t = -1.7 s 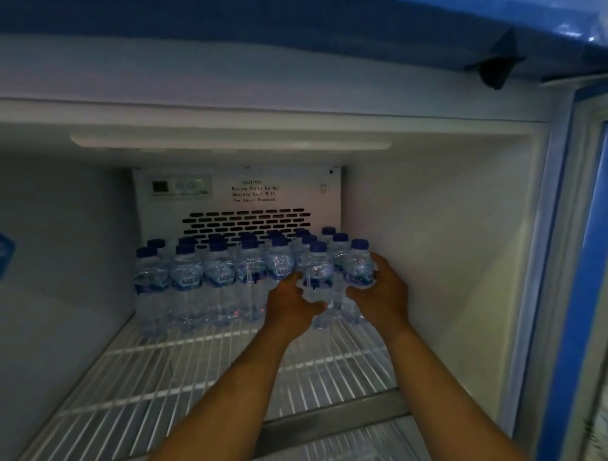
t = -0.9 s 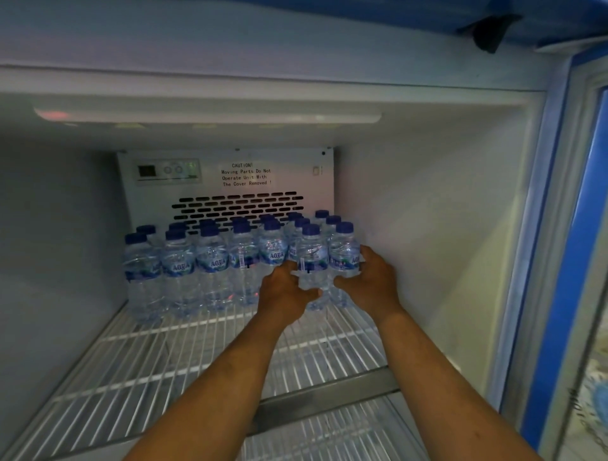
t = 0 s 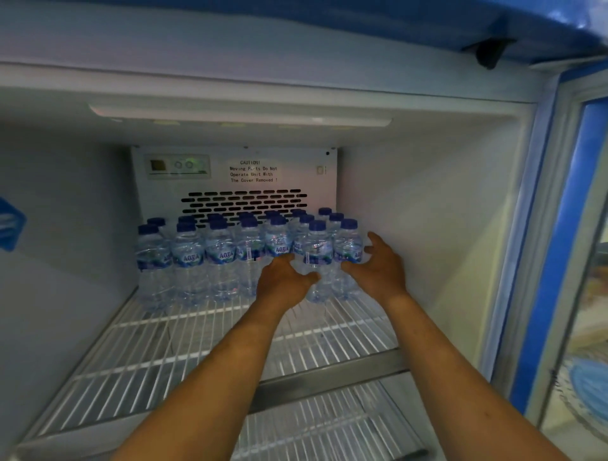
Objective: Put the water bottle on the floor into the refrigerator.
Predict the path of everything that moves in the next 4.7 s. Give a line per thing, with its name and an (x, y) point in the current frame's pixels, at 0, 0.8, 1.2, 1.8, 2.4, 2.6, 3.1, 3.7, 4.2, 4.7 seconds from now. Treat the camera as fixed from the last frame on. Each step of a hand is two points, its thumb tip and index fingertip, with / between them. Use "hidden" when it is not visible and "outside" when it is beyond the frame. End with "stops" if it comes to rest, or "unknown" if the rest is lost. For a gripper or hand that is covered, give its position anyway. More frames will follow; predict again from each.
left hand: (323, 273)/(294, 253) outside unknown
right hand: (340, 263)/(369, 232) outside unknown

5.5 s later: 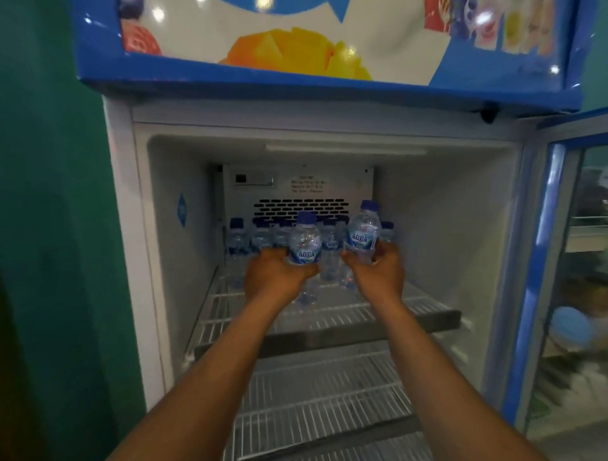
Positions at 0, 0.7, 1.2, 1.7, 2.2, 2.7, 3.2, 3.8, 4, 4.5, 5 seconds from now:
small clear water bottle with blue cap: (361, 243) (337, 253) stops
left hand: (322, 264)/(299, 252) (327, 260)/(318, 253) (326, 273)/(307, 263) (323, 279)/(302, 268) (328, 282)/(298, 264) (313, 274)/(289, 263) outside/(221, 416) outside outside outside outside
right hand: (344, 251)/(365, 244) (329, 262)/(339, 252) (326, 267)/(340, 260) (326, 272)/(342, 270) (330, 272)/(344, 270) (337, 269)/(353, 266) (290, 407)/(307, 364) outside outside outside outside

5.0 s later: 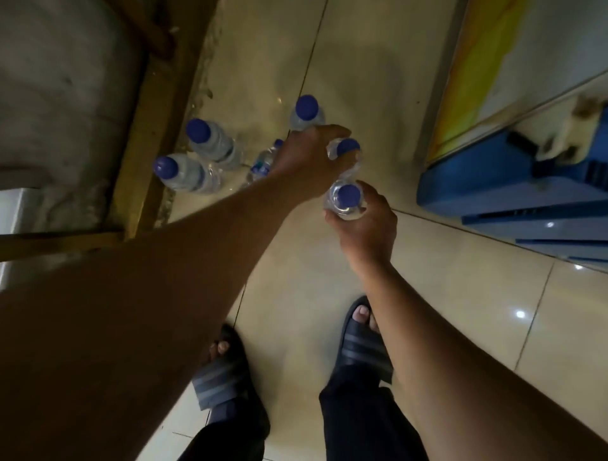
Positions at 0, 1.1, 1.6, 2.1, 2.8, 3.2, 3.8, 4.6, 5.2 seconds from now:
small clear water bottle with blue cap: (344, 156) (308, 210) hidden hidden hidden hidden hidden hidden hidden
small clear water bottle with blue cap: (346, 200) (497, 269) hidden hidden hidden hidden hidden hidden hidden
left hand: (358, 150)/(350, 127) (366, 264)/(303, 175) unknown
right hand: (322, 211)/(350, 188) (426, 280)/(539, 250) unknown

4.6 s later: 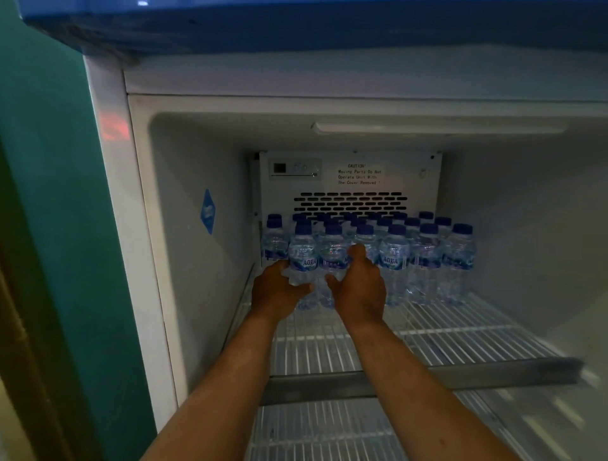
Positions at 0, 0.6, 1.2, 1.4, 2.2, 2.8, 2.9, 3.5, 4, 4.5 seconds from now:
left hand: (315, 284)/(300, 263) (319, 281)/(299, 266) outside outside outside outside outside outside outside outside
right hand: (329, 274)/(347, 255) (332, 268)/(351, 252) outside/(339, 438) outside outside outside outside outside outside outside

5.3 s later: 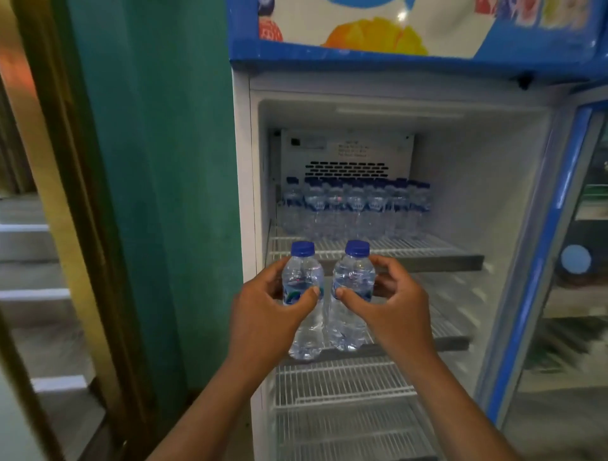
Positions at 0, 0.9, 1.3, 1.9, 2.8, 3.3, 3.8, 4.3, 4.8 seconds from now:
small clear water bottle with blue cap: (303, 299) (296, 206) (296, 203) (297, 202) (297, 182) (297, 182) hidden hidden hidden
small clear water bottle with blue cap: (352, 295) (327, 206) (317, 214) (314, 216) (298, 216) (296, 213) (295, 207) stops
left hand: (317, 291)/(305, 262) (305, 198)/(293, 190) (302, 201)/(290, 189) (298, 220)/(290, 203) (284, 233)/(283, 217) (287, 233)/(284, 216) (308, 251)/(300, 222) (267, 414)/(248, 370) outside
right hand: (337, 293)/(361, 262) (319, 202)/(336, 188) (309, 209)/(324, 195) (305, 226)/(314, 214) (295, 230)/(308, 220) (292, 233)/(302, 225) (320, 231)/(330, 212) (304, 378)/(312, 346) outside

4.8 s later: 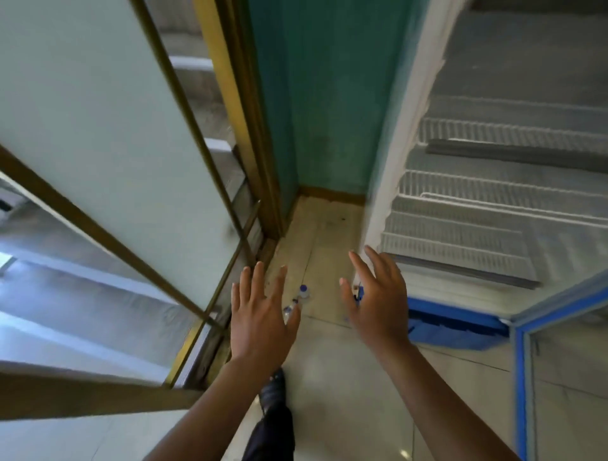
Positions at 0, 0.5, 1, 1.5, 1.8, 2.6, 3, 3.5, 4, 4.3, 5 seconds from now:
small clear water bottle with blue cap: (289, 309) (289, 309) (287, 306) (284, 305) (275, 283) (334, 194) (490, 86) outside outside outside outside
small clear water bottle with blue cap: (303, 293) (303, 293) (303, 293) (307, 295) (304, 284) (400, 208) (580, 105) outside outside outside outside
left hand: (304, 302)/(283, 263) (270, 291)/(261, 271) (289, 313)/(279, 303) (289, 314)/(281, 310) (283, 292)/(273, 285) (351, 217)/(337, 187) (523, 115)/(505, 48) outside outside outside outside
right hand: (345, 277)/(355, 253) (291, 291)/(304, 275) (295, 300)/(309, 289) (299, 299)/(307, 292) (293, 286)/(307, 279) (377, 216)/(405, 182) (549, 104)/(603, 60) outside outside outside outside

